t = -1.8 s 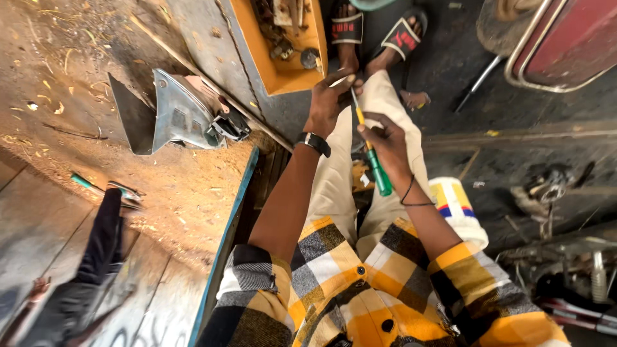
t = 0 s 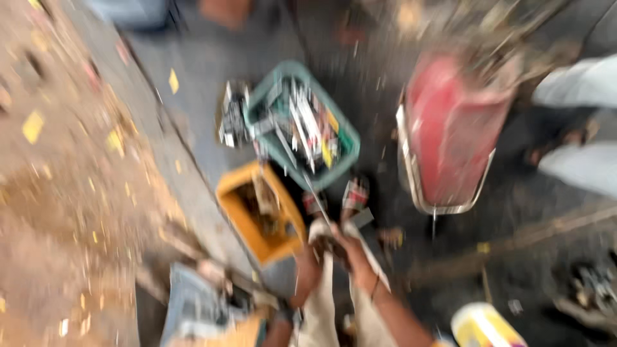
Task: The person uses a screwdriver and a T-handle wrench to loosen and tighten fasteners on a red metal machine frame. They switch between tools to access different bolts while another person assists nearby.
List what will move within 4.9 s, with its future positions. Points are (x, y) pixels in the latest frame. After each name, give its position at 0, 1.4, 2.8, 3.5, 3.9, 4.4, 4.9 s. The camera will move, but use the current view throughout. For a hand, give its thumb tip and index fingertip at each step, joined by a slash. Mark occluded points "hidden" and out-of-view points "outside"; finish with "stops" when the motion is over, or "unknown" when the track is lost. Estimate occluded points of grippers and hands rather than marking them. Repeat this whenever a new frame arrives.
steel T-handle wrench: (319, 205) (543, 129) (445, 140) (412, 157) (403, 161) (422, 154) (431, 152)
left hand: (322, 243)/(323, 235) (608, 161)/outside (396, 220)/(390, 206) (365, 261)/(382, 251) (366, 263)/(388, 271) (384, 283)/(401, 276) (399, 265)/(390, 256)
right hand: (336, 225)/(330, 223) (494, 201)/(461, 186) (413, 184)/(408, 179) (391, 206)/(381, 211) (388, 196)/(378, 204) (404, 183)/(391, 191) (413, 171)/(403, 180)

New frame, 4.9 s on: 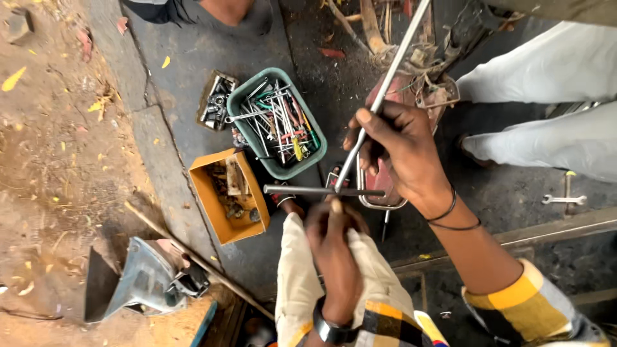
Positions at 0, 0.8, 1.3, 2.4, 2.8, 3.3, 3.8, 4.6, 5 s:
steel T-handle wrench: (376, 104) (385, 104) (389, 97) (425, 104) (448, 121) (445, 135) (434, 181) (549, 144) (567, 144)
left hand: (343, 199)/(336, 196) (329, 198)/(329, 192) (330, 211)/(335, 216) (462, 46)/(466, 54) (474, 56)/(482, 58) (465, 44)/(482, 57) (472, 81)/(486, 80) (540, 51)/(524, 64) (572, 39)/(568, 62)
right hand: (364, 110)/(355, 125) (373, 106)/(366, 114) (379, 99)/(371, 110) (415, 140)/(395, 133) (434, 144)/(419, 136) (422, 163)/(424, 171) (417, 231)/(403, 203) (565, 206)/(548, 170) (579, 218)/(553, 176)

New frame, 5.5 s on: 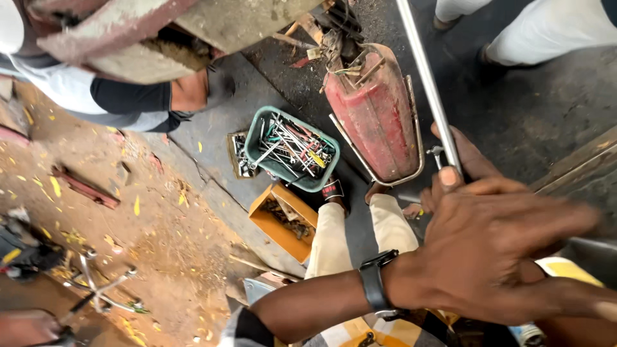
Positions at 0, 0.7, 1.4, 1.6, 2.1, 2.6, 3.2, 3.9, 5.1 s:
steel T-handle wrench: (425, 82) (403, 65) (409, 47) (394, 63) (423, 69) (398, 81) (393, 62) (394, 70) (408, 89)
left hand: (559, 292)/(551, 250) (413, 195)/(417, 180) (471, 131)/(488, 124) (431, 138)/(445, 128) (360, 179)/(367, 155) (444, 275)/(459, 227) (422, 90)/(437, 80) (408, 87)/(430, 100) (420, 82)/(434, 100)
right hand: (446, 158)/(476, 108) (432, 173)/(428, 120) (501, 164)/(494, 176) (474, 178)/(468, 207) (456, 148)/(442, 140) (468, 157)/(444, 117) (455, 215)/(459, 173) (436, 257)/(446, 220) (458, 166)/(418, 149)

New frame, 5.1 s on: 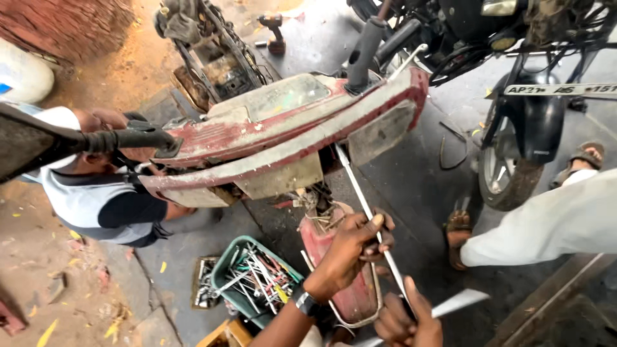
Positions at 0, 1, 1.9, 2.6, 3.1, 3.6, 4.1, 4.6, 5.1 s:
steel T-handle wrench: (372, 220) (366, 224) (372, 230) (365, 225) (366, 213) (372, 225) (366, 225) (375, 223) (378, 231)
left hand: (378, 215)/(387, 227) (368, 209)/(378, 219) (381, 222)/(387, 225) (378, 230)/(385, 241) (379, 227)/(386, 243) (393, 251)/(400, 265) (387, 250)/(395, 263) (390, 239)/(401, 253) (385, 240)/(398, 252)
right hand: (411, 279)/(383, 265) (398, 305)/(382, 271) (386, 305)/(391, 284) (392, 314)/(426, 287) (402, 306)/(421, 287) (378, 330)/(382, 319) (396, 346)/outside outside outside

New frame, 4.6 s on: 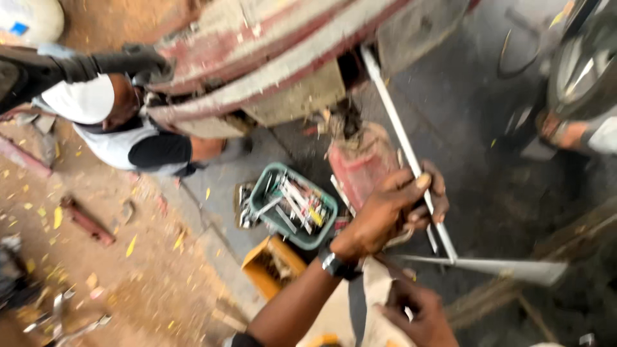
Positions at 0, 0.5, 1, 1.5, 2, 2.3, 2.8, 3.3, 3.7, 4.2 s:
steel T-handle wrench: (407, 152) (410, 161) (405, 153) (421, 150) (438, 166) (418, 197) (399, 209) (407, 218) (413, 234) (373, 247)
red scooter handlebar front cover: (313, 56) (313, 56) (313, 56) (306, 83) (336, 104) (345, 130) (336, 140) (330, 140) (327, 142) (285, 148)
left hand: (425, 172)/(437, 188) (418, 172)/(433, 186) (410, 167)/(427, 173) (311, 114)/(284, 74) (337, 120)/(334, 88) (334, 162)/(338, 147) (327, 185)/(331, 178) (330, 180)/(327, 175) (326, 161)/(314, 150) (282, 149)/(267, 135)
right hand: (394, 303)/(405, 299) (418, 306)/(433, 279) (425, 249)/(426, 218) (441, 224)/(427, 203) (466, 241)/(448, 218) (445, 266)/(427, 247) (421, 262)/(404, 245) (429, 274)/(409, 259) (440, 295)/(418, 281) (404, 292)/(384, 279)

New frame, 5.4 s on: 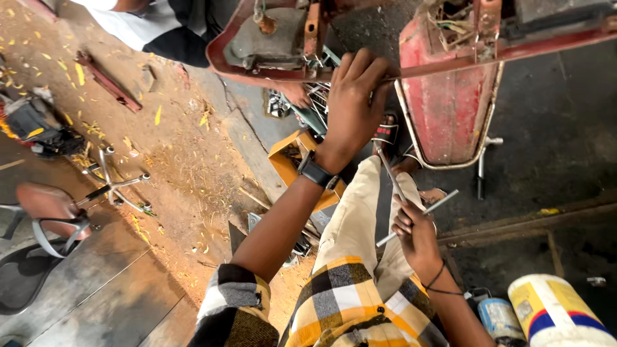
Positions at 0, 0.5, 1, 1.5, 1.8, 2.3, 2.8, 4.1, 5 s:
steel T-handle wrench: (396, 187) (402, 173) (392, 170) (418, 101) (458, 131) (448, 151) (457, 166) (410, 166) (370, 170)
red scooter handlebar front cover: (415, 39) (428, 26) (400, 24) (388, 46) (421, 78) (428, 95) (442, 94) (469, 36) (357, 75)
left hand: (389, 84)/(390, 71) (309, 38)/(299, 12) outside (328, 7)/(339, 21) (326, 119)/(329, 90) (323, 140)/(333, 147) (431, 35)/outside outside (356, 31)/(363, 41)
right hand: (405, 203)/(393, 196) (416, 204)/(406, 196) (419, 202)/(404, 197) (443, 71)/(418, 81) (433, 116)/(443, 120) (432, 147)/(436, 138) (430, 166)/(443, 151) (370, 223)/(379, 203) (349, 190)/(356, 178)

